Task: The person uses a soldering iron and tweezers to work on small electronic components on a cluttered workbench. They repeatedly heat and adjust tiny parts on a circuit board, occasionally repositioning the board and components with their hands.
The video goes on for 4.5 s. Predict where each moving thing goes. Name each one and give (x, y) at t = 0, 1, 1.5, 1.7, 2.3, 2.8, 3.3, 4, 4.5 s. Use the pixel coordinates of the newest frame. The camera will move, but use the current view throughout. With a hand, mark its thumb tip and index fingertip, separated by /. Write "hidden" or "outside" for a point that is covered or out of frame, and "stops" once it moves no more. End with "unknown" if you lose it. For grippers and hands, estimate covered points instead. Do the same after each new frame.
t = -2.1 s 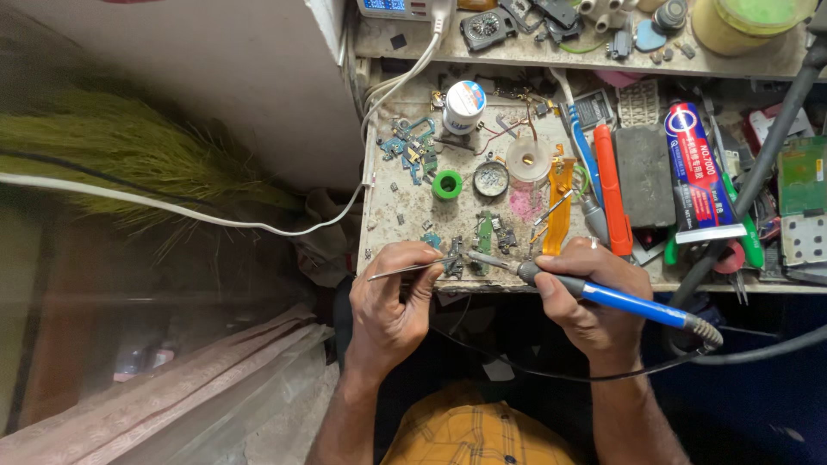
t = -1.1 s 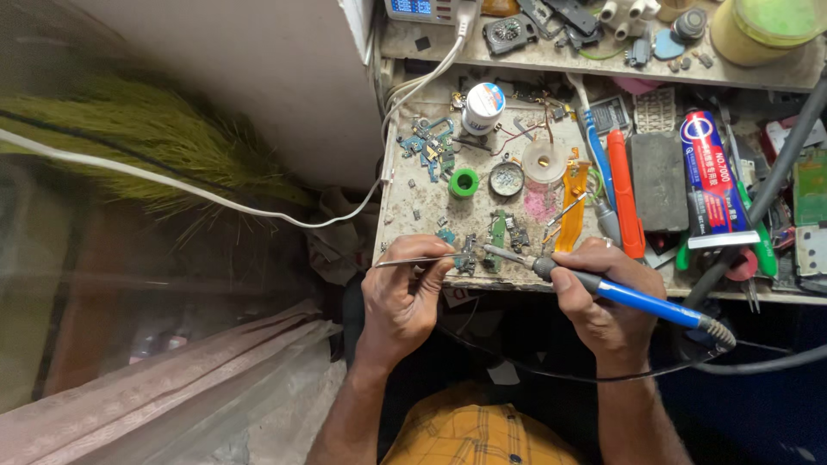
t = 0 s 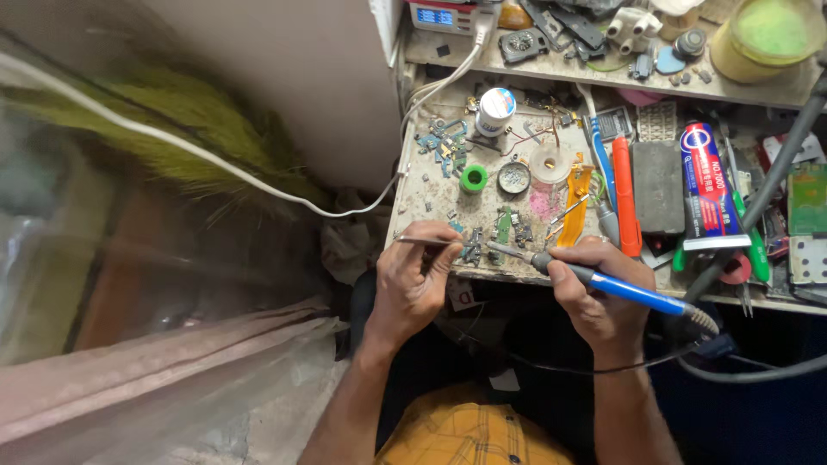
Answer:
blue soldering iron: (610, 285) (613, 273) (608, 277) (606, 280) (613, 278) (622, 277) (610, 275) (610, 272) (605, 269)
right hand: (551, 262)/(557, 252) (560, 253)/(557, 248) (557, 257)/(559, 248) (552, 258)/(555, 250) (558, 254)/(561, 248) (570, 251)/(572, 247) (553, 252)/(558, 245) stops

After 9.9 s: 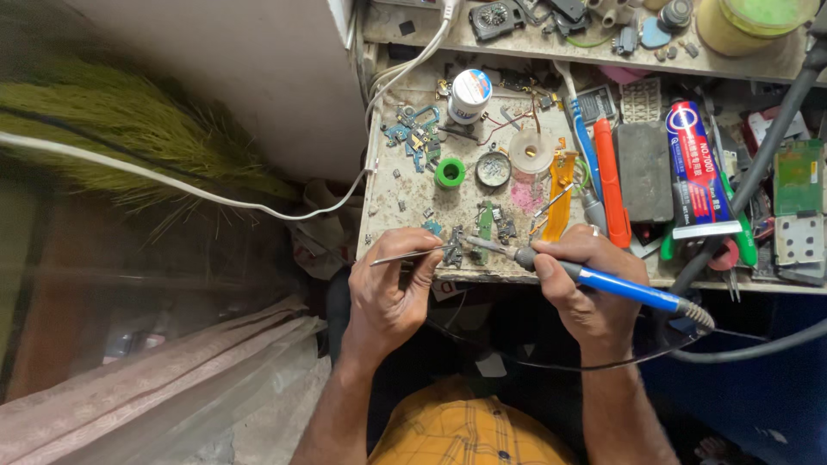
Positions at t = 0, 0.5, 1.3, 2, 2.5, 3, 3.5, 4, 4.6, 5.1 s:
blue soldering iron: (598, 280) (601, 280) (600, 283) (607, 284) (609, 283) (607, 285) (604, 287) (615, 289) stops
metal tweezers: (408, 254) (409, 255) (409, 257) (408, 258) (405, 258) (409, 258) (409, 260) (406, 261) (400, 262) (346, 269)
left hand: (444, 253)/(430, 241) (443, 253)/(429, 241) (445, 256)/(431, 244) (442, 256)/(431, 245) (441, 254)/(428, 242) (442, 252)/(429, 240) (444, 254)/(431, 242) (441, 252)/(428, 240) (439, 252)/(424, 237) (382, 240)/(385, 224)
right hand: (537, 258)/(542, 246) (540, 258)/(543, 250) (538, 260)/(541, 252) (546, 260)/(548, 254) (549, 260)/(550, 252) (548, 264)/(550, 256) (542, 264)/(546, 256) (559, 265)/(560, 257) (556, 259)/(558, 249) (562, 257)/(563, 245)

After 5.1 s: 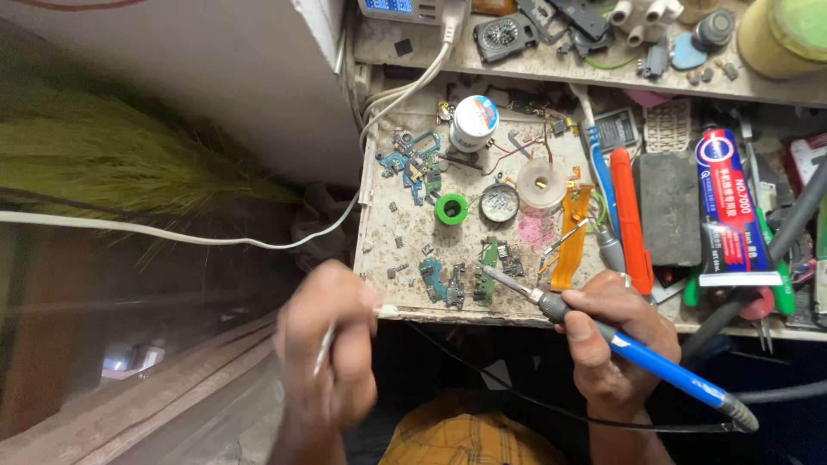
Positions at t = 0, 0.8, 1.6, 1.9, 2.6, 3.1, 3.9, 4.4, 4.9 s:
metal tweezers: (326, 346) (406, 170) (440, 234) (437, 217) (440, 252) (378, 287) (360, 302) (385, 277) (392, 272)
small dark circuit board: (413, 168) (419, 178) (460, 242) stops
left hand: (367, 309)/(371, 290) (411, 176)/(403, 166) (442, 245)/(432, 233) (453, 233)/(444, 186) (450, 263)/(447, 233) (416, 273)/(410, 254) (356, 313)/(390, 255) (419, 268)/(408, 251) (424, 265)/(413, 251)

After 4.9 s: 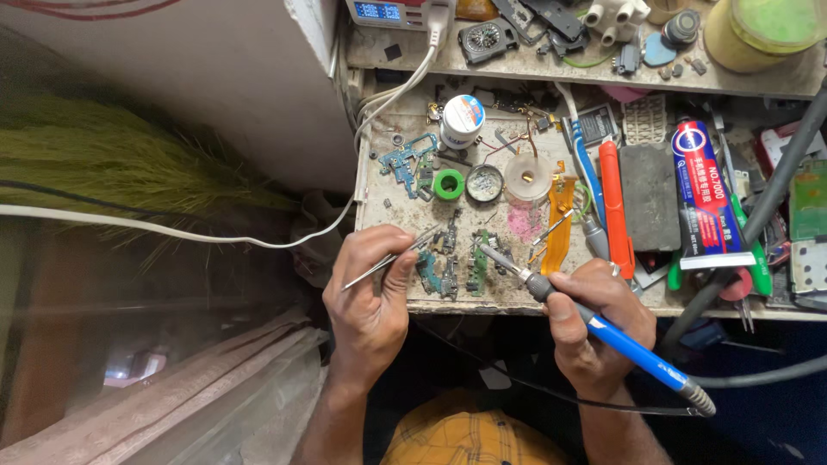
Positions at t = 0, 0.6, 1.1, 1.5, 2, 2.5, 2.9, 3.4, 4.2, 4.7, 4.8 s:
metal tweezers: (388, 260) (349, 319) (436, 256) (436, 257) (441, 262) (442, 261) (446, 282) (448, 298) (448, 300) (445, 288) (445, 282)
left hand: (418, 253)/(407, 239) (386, 276)/(380, 262) (437, 264)/(440, 229) (437, 262)/(440, 226) (441, 260)/(441, 229) (442, 259)/(442, 232) (430, 260)/(437, 243) (434, 260)/(441, 246) (435, 260)/(445, 247) (427, 269)/(443, 241) (426, 266)/(442, 238)

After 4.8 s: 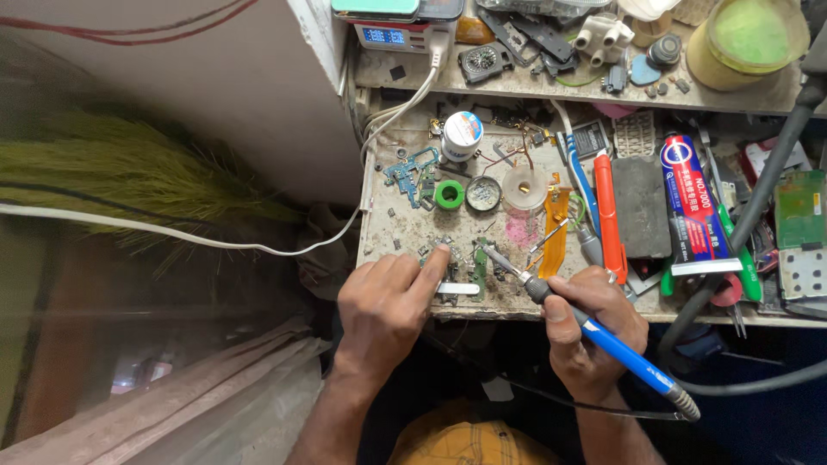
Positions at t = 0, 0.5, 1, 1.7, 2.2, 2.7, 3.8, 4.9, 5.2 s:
metal tweezers: (446, 288) (438, 273) (424, 257) (406, 447) hidden hidden (350, 302) (367, 272) (371, 266)
left hand: (427, 273)/(443, 246) (426, 270)/(438, 236) (433, 257)/(428, 227) (460, 422)/(462, 410) outside (469, 460)/(455, 433) (335, 268)/(381, 241) (413, 264)/(404, 247) (407, 257)/(403, 238)

